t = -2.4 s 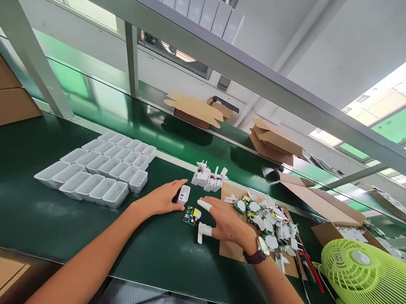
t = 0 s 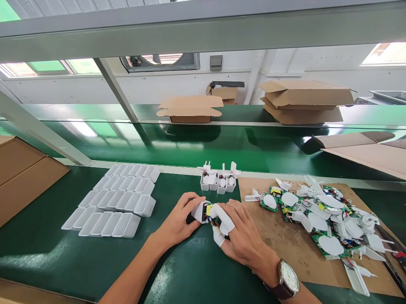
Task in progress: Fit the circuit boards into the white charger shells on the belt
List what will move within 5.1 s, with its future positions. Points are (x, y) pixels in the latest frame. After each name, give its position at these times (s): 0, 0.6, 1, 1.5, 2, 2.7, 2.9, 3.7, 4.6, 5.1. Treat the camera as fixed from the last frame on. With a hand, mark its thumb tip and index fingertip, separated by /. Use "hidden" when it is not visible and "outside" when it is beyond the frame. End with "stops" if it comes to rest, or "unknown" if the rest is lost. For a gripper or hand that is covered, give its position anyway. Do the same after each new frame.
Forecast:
white charger shell: (199, 212) (199, 211) (202, 211) (205, 224) (213, 215) (201, 212) (194, 213) (178, 220) (193, 242) (197, 219)
circuit board with white plug cap: (210, 213) (209, 212) (209, 213) (201, 217) (198, 209) (206, 213) (204, 214) (199, 214) (209, 217) (200, 203)
left hand: (197, 216)/(206, 198) (197, 216)/(206, 199) (199, 217)/(207, 199) (204, 221)/(205, 198) (203, 212)/(196, 186) (202, 218)/(202, 201) (202, 218)/(203, 202) (202, 219)/(203, 201) (218, 236)/(208, 199) (199, 209)/(193, 183)
right hand: (223, 223)/(213, 207) (224, 221)/(214, 204) (222, 223)/(211, 206) (211, 227)/(208, 218) (216, 226)/(208, 216) (215, 223)/(206, 215) (215, 223)/(206, 215) (214, 224)/(206, 212) (216, 211)/(206, 211) (215, 220)/(209, 206)

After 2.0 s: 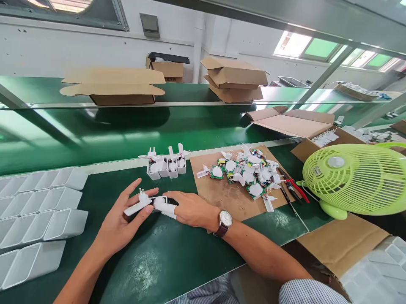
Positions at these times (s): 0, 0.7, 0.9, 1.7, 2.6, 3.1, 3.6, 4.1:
white charger shell: (151, 204) (121, 208) (110, 214) (77, 232) (85, 256) (121, 218) (137, 176) (134, 163)
circuit board with white plug cap: (150, 202) (122, 206) (111, 211) (80, 228) (99, 237) (128, 204) (137, 166) (133, 153)
row of assembled white chargers: (167, 166) (167, 166) (167, 166) (167, 166) (167, 166) (167, 166) (167, 166) (167, 154)
left hand: (151, 204)/(140, 179) (152, 210)/(150, 192) (152, 210)/(151, 193) (152, 210)/(151, 193) (172, 220)/(154, 188) (149, 202)/(132, 177) (145, 179)/(130, 160) (153, 167)/(135, 151)
right hand: (172, 211)/(163, 205) (168, 210)/(156, 205) (168, 209)/(156, 205) (167, 211)/(155, 202) (162, 198)/(155, 201) (165, 207)/(155, 196) (171, 203)/(158, 193) (177, 161)/(176, 154)

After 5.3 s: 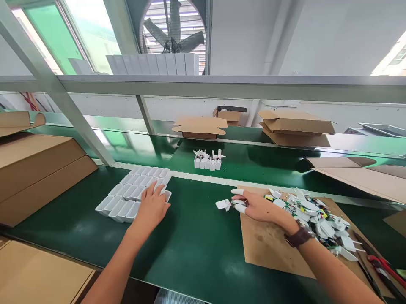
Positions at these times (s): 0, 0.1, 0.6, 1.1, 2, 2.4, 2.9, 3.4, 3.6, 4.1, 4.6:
white charger shell: (166, 196) (181, 196) (201, 196) (202, 201) (207, 206) (207, 207) (207, 209) (210, 211) (214, 209) (208, 208) (210, 210)
circuit board with white plug cap: (236, 203) (229, 209) (219, 203) (219, 204) (216, 205) (216, 206) (215, 205) (215, 208) (213, 208) (209, 203) (209, 206)
left hand: (167, 202)/(168, 204) (178, 203)/(178, 206) (206, 200)/(204, 197) (204, 211)/(202, 185) (208, 211)/(210, 188) (207, 212)/(212, 190) (208, 214)/(214, 195) (212, 219)/(215, 194) (210, 217)/(214, 194) (202, 196)/(204, 184) (212, 211)/(206, 187)
right hand: (240, 203)/(234, 201) (231, 199)/(226, 198) (220, 205)/(222, 199) (226, 210)/(222, 197) (224, 216)/(220, 198) (224, 216)/(219, 197) (223, 215)/(219, 195) (220, 216)/(219, 197) (223, 212)/(221, 197) (214, 216)/(206, 205) (220, 216)/(209, 210)

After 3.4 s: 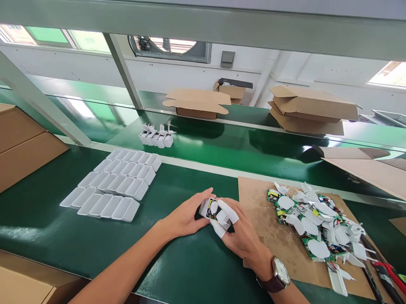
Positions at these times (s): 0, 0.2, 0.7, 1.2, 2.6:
circuit board with white plug cap: (213, 209) (210, 204) (209, 198) (206, 204) (206, 205)
left hand: (207, 218)/(213, 190) (205, 215)/(211, 189) (196, 194)/(200, 177) (208, 211)/(202, 181) (200, 205)/(198, 199)
right hand: (218, 217)/(218, 199) (222, 214)/(221, 197) (210, 215)/(201, 203) (217, 215)/(205, 209) (214, 213)/(210, 200)

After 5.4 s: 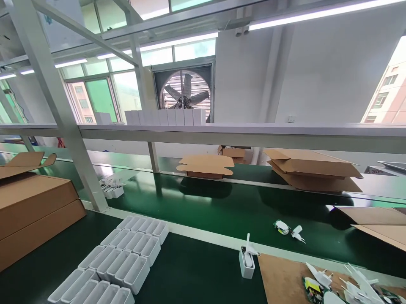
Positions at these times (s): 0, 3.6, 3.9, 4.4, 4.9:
white charger shell: (124, 298) (124, 298) (124, 298) outside (213, 296)

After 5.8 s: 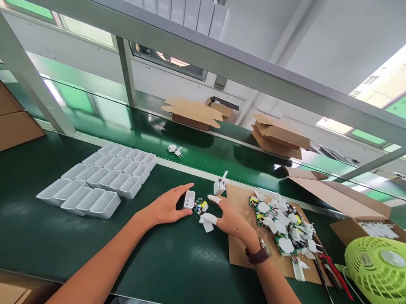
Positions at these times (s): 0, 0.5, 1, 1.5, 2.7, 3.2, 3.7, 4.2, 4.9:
white charger shell: (189, 200) (192, 200) (194, 202) (197, 204) (196, 204) (202, 207) (196, 205) (197, 208) (197, 202)
circuit board with white plug cap: (200, 207) (202, 208) (206, 203) (204, 206) (205, 205) (202, 205) (198, 199) (196, 206) (194, 203)
left hand: (189, 210)/(192, 185) (191, 212)/(192, 186) (191, 210)/(197, 189) (194, 211)/(202, 192) (194, 212)/(201, 191) (199, 215)/(201, 188) (200, 210)/(192, 180) (200, 216)/(195, 180) (197, 209)/(192, 198)
right hand: (205, 214)/(206, 196) (207, 215)/(208, 194) (210, 214)/(219, 197) (210, 217)/(214, 200) (211, 217)/(214, 199) (207, 217)/(210, 199) (205, 211)/(199, 204) stops

